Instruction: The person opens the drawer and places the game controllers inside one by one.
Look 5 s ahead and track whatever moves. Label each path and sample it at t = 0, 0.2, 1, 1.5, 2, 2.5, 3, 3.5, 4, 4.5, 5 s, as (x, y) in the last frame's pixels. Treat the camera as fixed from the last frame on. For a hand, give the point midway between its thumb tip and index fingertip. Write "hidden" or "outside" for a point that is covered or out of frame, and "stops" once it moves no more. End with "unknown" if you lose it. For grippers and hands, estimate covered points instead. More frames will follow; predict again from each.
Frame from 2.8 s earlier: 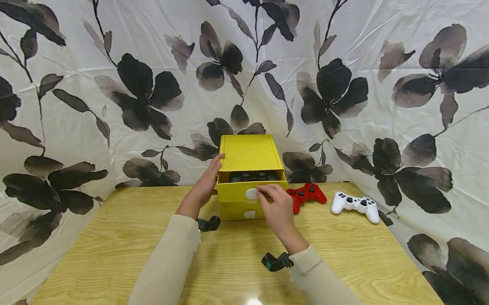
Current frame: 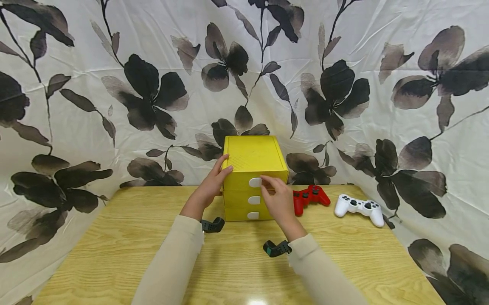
yellow drawer with white tab: (254, 199) (254, 199) (254, 199) (254, 199) (254, 199) (254, 199) (254, 200) (254, 202) (255, 206) (254, 209) (254, 212)
right hand: (253, 181) (255, 183) (251, 194) (249, 195) (250, 195) (250, 196) (250, 197) (251, 199) (251, 203) (251, 207) (252, 212)

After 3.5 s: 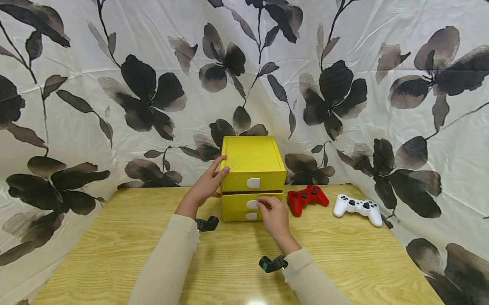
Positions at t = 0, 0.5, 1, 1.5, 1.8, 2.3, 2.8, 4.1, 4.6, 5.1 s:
yellow drawer with white tab: (252, 203) (253, 207) (252, 211) (252, 214) (252, 215) (253, 219) (253, 222) stops
right hand: (249, 200) (249, 204) (249, 208) (250, 213) (250, 214) (250, 217) (251, 221) (263, 222) (279, 209) (293, 200)

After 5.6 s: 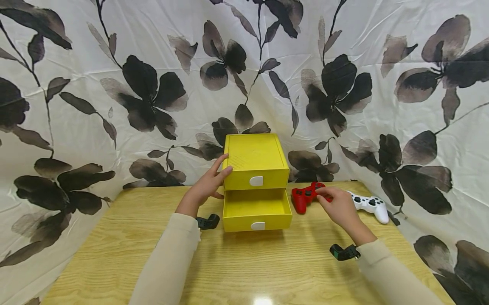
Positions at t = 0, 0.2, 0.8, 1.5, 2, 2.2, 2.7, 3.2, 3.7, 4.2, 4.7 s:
white game controller: (364, 204) (364, 204) (364, 204) (364, 204) (362, 204) (362, 205) (362, 205) (361, 206) (361, 212) (358, 214) (354, 211)
right hand: (309, 193) (314, 191) (325, 192) (339, 194) (347, 199) (347, 202) (348, 204) (349, 205) (348, 210) (347, 212) (341, 210)

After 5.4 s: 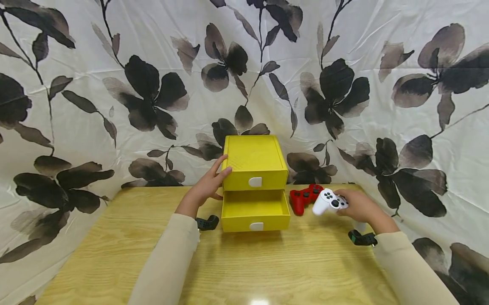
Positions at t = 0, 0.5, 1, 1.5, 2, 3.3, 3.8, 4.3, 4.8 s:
white game controller: (341, 203) (334, 200) (329, 197) (325, 193) (320, 190) (290, 184) (281, 183) (272, 185) (265, 188)
right hand: (326, 203) (319, 198) (315, 195) (311, 191) (306, 187) (277, 180) (268, 179) (259, 181) (253, 184)

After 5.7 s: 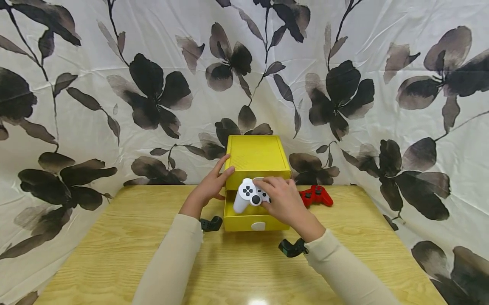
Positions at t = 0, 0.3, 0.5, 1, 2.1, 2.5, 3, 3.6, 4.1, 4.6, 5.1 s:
white game controller: (261, 195) (261, 197) (260, 197) (259, 199) (257, 202) stops
right hand: (249, 192) (249, 194) (248, 195) (247, 199) (245, 204) (244, 205) (244, 207) (245, 207) (246, 204) (252, 203) (257, 203)

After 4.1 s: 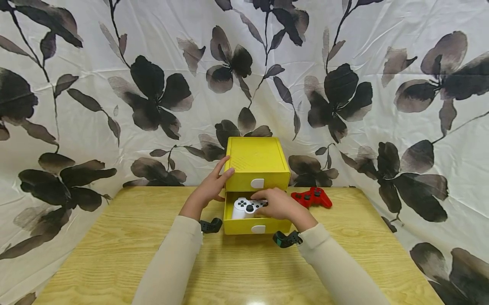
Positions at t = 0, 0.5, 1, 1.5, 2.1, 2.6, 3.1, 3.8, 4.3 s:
right hand: (245, 206) (251, 204) (256, 204) (259, 208) (259, 217) (258, 223) (255, 226) (255, 225) (253, 222)

